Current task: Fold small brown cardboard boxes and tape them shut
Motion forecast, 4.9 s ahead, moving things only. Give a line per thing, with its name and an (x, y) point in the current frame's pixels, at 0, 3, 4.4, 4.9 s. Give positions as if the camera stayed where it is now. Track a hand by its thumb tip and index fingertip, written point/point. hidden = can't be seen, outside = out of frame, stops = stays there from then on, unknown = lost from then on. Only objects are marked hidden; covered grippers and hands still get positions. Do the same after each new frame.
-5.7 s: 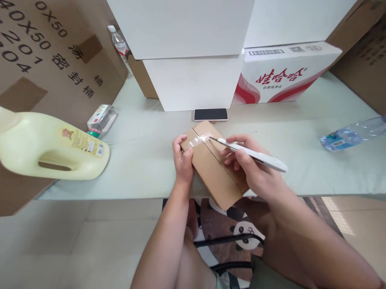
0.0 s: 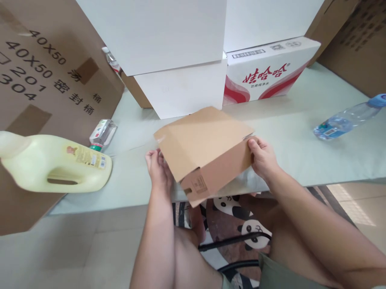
small brown cardboard box: (204, 153) (224, 189) (239, 131) outside
right hand: (247, 141)/(245, 147) (246, 134)/(238, 145) (261, 159)/(259, 159) outside

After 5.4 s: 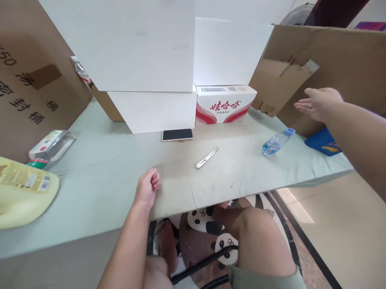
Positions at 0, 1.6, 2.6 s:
small brown cardboard box: (107, 106) (77, 111) (160, 180)
left hand: (158, 169)/(152, 180) (106, 177)/(102, 191) (131, 175)/(143, 172)
right hand: (304, 94)/(306, 92) (86, 112)/(95, 113) unknown

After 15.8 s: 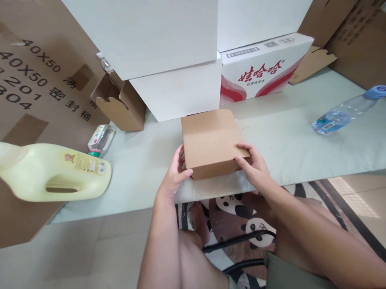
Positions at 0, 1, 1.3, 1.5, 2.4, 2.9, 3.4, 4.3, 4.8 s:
small brown cardboard box: (213, 144) (214, 143) (214, 143) (214, 144) (214, 143) (214, 143) (220, 140) (219, 167) (223, 179)
left hand: (194, 169)/(185, 144) (195, 172)/(186, 143) (194, 172)/(186, 144) (193, 173)/(186, 144) (191, 175)/(186, 145) (192, 174)/(186, 144) (191, 160)/(189, 148) (175, 153)/(170, 144) (167, 170)/(185, 156)
right hand: (235, 156)/(235, 147) (235, 156)/(236, 147) (235, 156)/(236, 147) (235, 156)/(236, 148) (236, 157)/(236, 148) (236, 156)/(236, 147) (240, 152)/(242, 145) (258, 144)/(255, 144) (248, 140)/(245, 146)

